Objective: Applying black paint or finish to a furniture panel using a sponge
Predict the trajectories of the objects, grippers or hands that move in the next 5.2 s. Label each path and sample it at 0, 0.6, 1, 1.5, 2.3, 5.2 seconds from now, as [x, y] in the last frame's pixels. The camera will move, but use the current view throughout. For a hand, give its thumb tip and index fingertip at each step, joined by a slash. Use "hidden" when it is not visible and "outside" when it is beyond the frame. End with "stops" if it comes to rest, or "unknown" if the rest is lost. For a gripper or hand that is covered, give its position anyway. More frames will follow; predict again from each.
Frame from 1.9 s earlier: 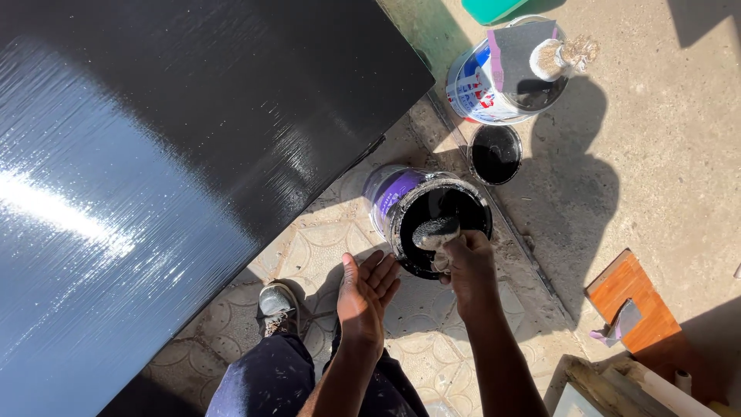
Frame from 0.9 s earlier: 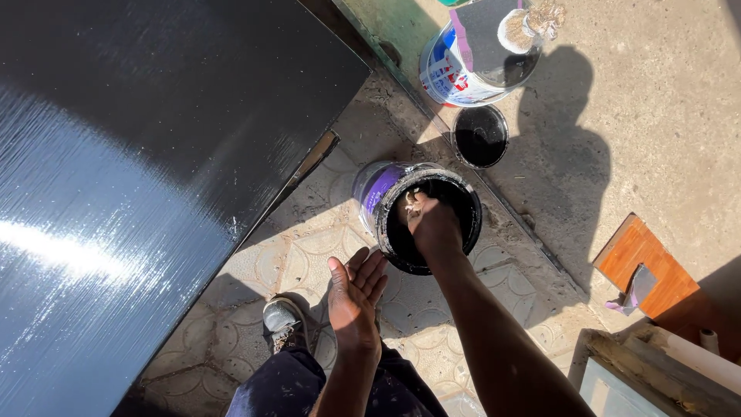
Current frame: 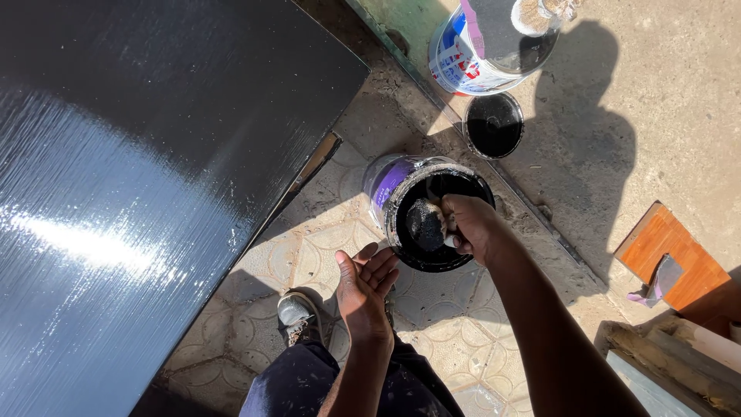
cloth-wrapped sponge pad with black face: [428, 225] [433, 249] [417, 230] [444, 241] [363, 101] outside
left hand: [337, 259]/[379, 247] [329, 254]/[378, 244] [328, 255]/[376, 245] [324, 261]/[373, 246] outside/[339, 375] unknown
right hand: [444, 212]/[448, 217] [434, 224]/[443, 238] [418, 217]/[418, 223] [451, 217]/[440, 230] [382, 89]/[400, 66] outside

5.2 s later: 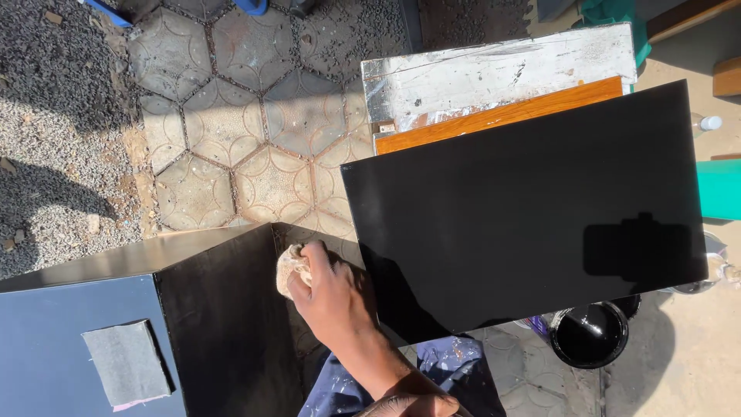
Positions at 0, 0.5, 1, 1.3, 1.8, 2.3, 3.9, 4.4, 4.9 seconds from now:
cloth-wrapped sponge pad with black face: [294, 270] [478, 338] [605, 356] [585, 314] [571, 309] [587, 333] [536, 183] [549, 180] [596, 180]
right hand: [302, 273]/[312, 261] [497, 334]/[466, 321] [608, 359]/[613, 354] [589, 321]/[595, 309] [571, 314]/[577, 303] [598, 324]/[602, 331] [544, 191]/[554, 167] [545, 186]/[545, 163] [597, 190]/[596, 165]

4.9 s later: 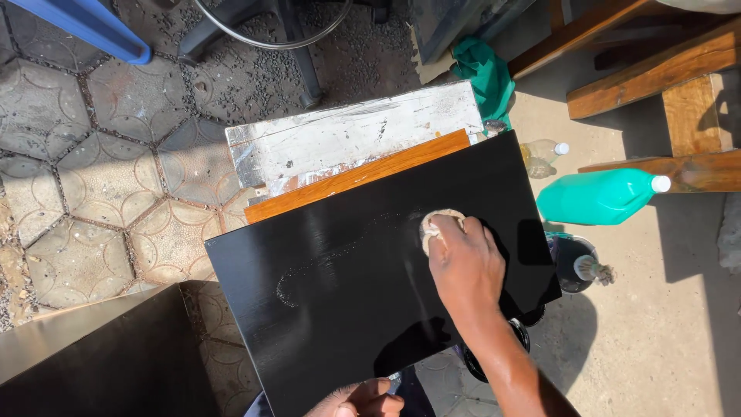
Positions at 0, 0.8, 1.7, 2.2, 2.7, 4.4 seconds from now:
cloth-wrapped sponge pad with black face: [440, 231] [293, 281] [526, 201] [447, 206] [88, 321] outside
right hand: [442, 239]/[438, 217] [286, 293]/[294, 273] [534, 202]/[535, 185] [453, 199]/[461, 191] [86, 323]/[104, 301] outside/[114, 416]

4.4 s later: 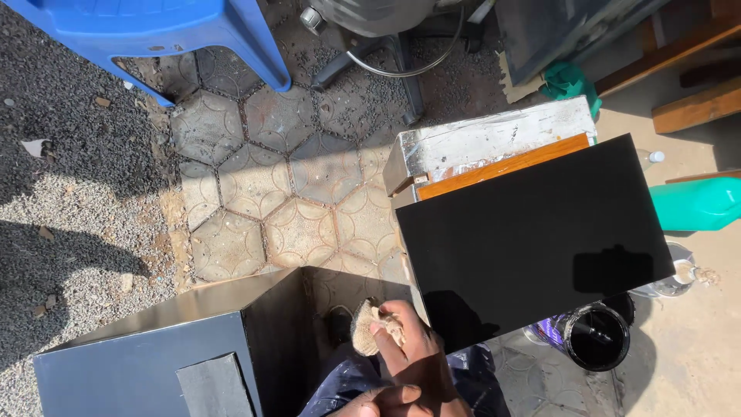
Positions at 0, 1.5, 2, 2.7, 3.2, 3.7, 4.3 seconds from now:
cloth-wrapped sponge pad with black face: [373, 327] outside outside outside [701, 169] [655, 162] [723, 315]
left hand: [373, 415]/[416, 404] outside outside outside outside outside outside
right hand: [379, 328]/[384, 310] outside outside outside [722, 155]/[700, 153] [665, 149]/[651, 152] [735, 306]/[733, 301]

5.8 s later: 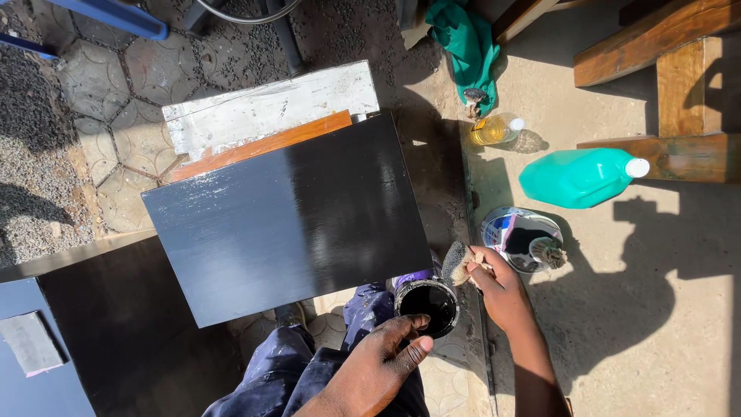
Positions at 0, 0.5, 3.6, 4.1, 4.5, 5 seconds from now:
cloth-wrapped sponge pad with black face: [459, 264] [413, 122] [432, 369] [448, 365] [460, 362] [475, 358]
left hand: [429, 338]/[431, 320] [413, 299]/[416, 289] unknown
right hand: [472, 263]/[466, 251] [425, 116]/[411, 114] [437, 382]/[427, 371] unknown

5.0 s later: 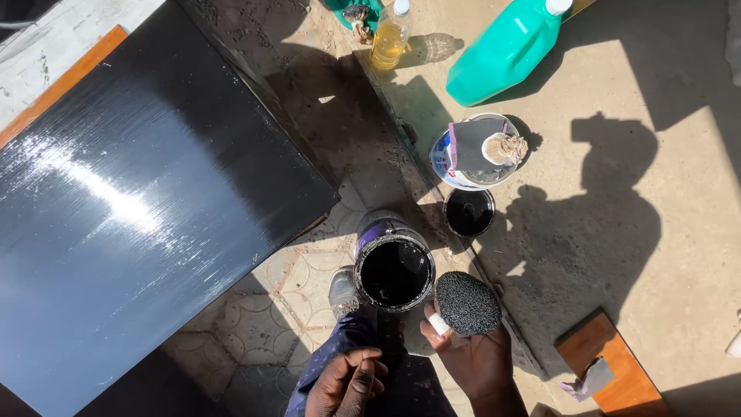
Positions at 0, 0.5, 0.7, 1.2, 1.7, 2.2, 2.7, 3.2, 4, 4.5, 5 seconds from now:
cloth-wrapped sponge pad with black face: [467, 305] [476, 284] [470, 287] [398, 286] [392, 253] [390, 259] [378, 279] [389, 284] [374, 283] [390, 273] [393, 253]
left hand: [367, 363]/[381, 353] [380, 357]/[392, 348] [388, 357]/[398, 349] [382, 358]/[384, 346] [363, 356]/[364, 341] [351, 323]/[354, 312] [332, 299]/[356, 290] [327, 305]/[354, 292] [326, 321]/[353, 298] [322, 299]/[343, 286] [326, 297]/[349, 287]
right hand: [475, 302]/[452, 294] [489, 295]/[473, 285] [483, 293]/[481, 285] [397, 288]/[405, 274] [390, 255]/[399, 248] [390, 258]/[401, 249] [382, 270]/[388, 285] [395, 270]/[394, 279] [388, 285]/[383, 279] [390, 274]/[399, 263] [394, 258]/[398, 246]

